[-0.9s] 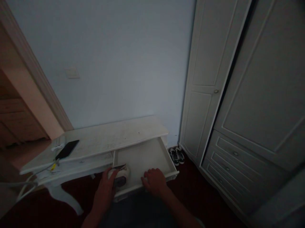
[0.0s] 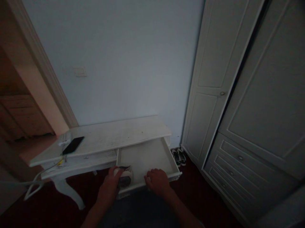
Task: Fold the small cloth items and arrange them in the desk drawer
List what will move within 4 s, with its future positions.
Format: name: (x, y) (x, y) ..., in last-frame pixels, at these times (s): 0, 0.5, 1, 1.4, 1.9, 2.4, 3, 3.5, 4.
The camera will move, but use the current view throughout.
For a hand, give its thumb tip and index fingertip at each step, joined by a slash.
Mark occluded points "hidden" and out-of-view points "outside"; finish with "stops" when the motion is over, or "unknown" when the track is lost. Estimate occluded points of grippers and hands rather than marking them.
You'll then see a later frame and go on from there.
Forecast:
patterned gray-brown and cream cloth: (124, 178) (125, 156) (125, 159) (121, 183) (125, 161) (123, 177) (121, 191) (159, 179) (135, 187)
left hand: (113, 185)/(123, 171) (118, 163)/(124, 152) (116, 165)/(123, 154) (115, 190)/(121, 175) (116, 168)/(123, 156) (114, 183)/(122, 169) (111, 203)/(118, 186) (152, 191)/(154, 172) (129, 195)/(133, 178)
right hand: (145, 176)/(148, 178) (145, 176)/(148, 178) (145, 176)/(148, 178) (145, 176)/(148, 178) (145, 176)/(149, 178) (145, 176)/(148, 178) (146, 176)/(148, 178) (164, 164)/(160, 160) (166, 163)/(162, 160)

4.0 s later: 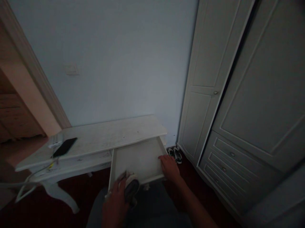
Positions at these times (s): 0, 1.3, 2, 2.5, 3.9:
patterned gray-brown and cream cloth: (131, 187) (126, 188) (143, 185) (139, 182) (152, 191)
left hand: (125, 197)/(129, 178) (121, 194)/(125, 180) (131, 198)/(138, 179) (132, 190)/(135, 175) (149, 192)/(153, 181)
right hand: (162, 162)/(158, 159) (162, 164)/(157, 162) (162, 163)/(158, 163) (161, 164)/(158, 164) (151, 170)/(150, 172)

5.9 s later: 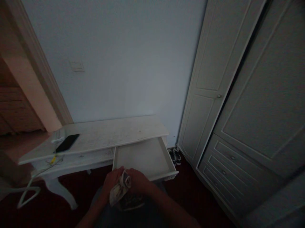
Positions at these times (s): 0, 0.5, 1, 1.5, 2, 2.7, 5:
patterned gray-brown and cream cloth: (124, 189) (165, 177) (158, 179) (130, 186) (164, 176) (149, 180) (138, 171)
right hand: (125, 194)/(123, 180) (166, 179)/(162, 172) (160, 181)/(158, 173) (134, 193)/(126, 182) (170, 181)/(162, 167) (155, 186)/(148, 173) (144, 154)/(140, 153)

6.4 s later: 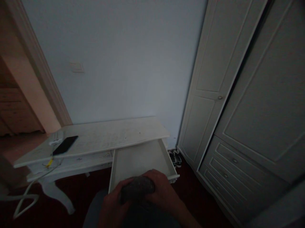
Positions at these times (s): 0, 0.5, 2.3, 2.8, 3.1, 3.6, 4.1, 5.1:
patterned gray-brown and cream cloth: (137, 190) (140, 196) (138, 196) (139, 193) (143, 169) (136, 158) (154, 161) (146, 157)
left hand: (133, 196)/(133, 181) (126, 176)/(126, 177) unknown
right hand: (144, 197)/(140, 181) (145, 182)/(147, 170) (134, 203)/(139, 175) (135, 196)/(136, 171) (139, 163)/(140, 155) (134, 160)/(137, 153) (153, 164)/(152, 156) (144, 156)/(146, 151)

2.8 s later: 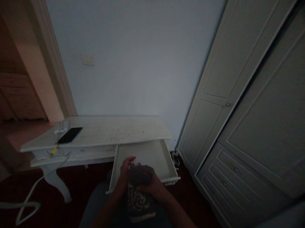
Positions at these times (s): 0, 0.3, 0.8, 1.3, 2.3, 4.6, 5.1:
patterned gray-brown and cream cloth: (140, 190) (145, 167) (137, 156) (155, 161) (147, 156) (138, 162) (138, 162)
left hand: (136, 163)/(134, 159) (126, 163)/(127, 159) (125, 175)/(129, 172) (125, 178)/(129, 176) (124, 179)/(128, 177) unknown
right hand: (137, 193)/(139, 168) (142, 160)/(142, 153) (135, 157)/(138, 150) (153, 163)/(153, 155) (145, 154)/(148, 150) (139, 168)/(136, 157) (138, 169)/(137, 157)

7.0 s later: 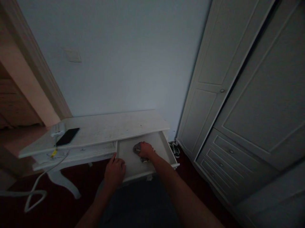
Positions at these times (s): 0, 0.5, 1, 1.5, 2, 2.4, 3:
patterned gray-brown and cream cloth: (140, 151) (149, 148) (149, 151) (144, 155) (143, 156) (138, 156) (143, 158)
left hand: (123, 164)/(125, 165) (122, 163)/(125, 166) (122, 164)/(124, 167) (122, 164)/(124, 167) (122, 164)/(124, 167) (122, 165)/(125, 166) (135, 163)/(141, 148)
right hand: (137, 154)/(139, 146) (147, 147)/(149, 143) (146, 151)/(147, 145) (142, 155)/(145, 149) (141, 158)/(143, 150) (138, 159)/(139, 151) (139, 160)/(136, 152)

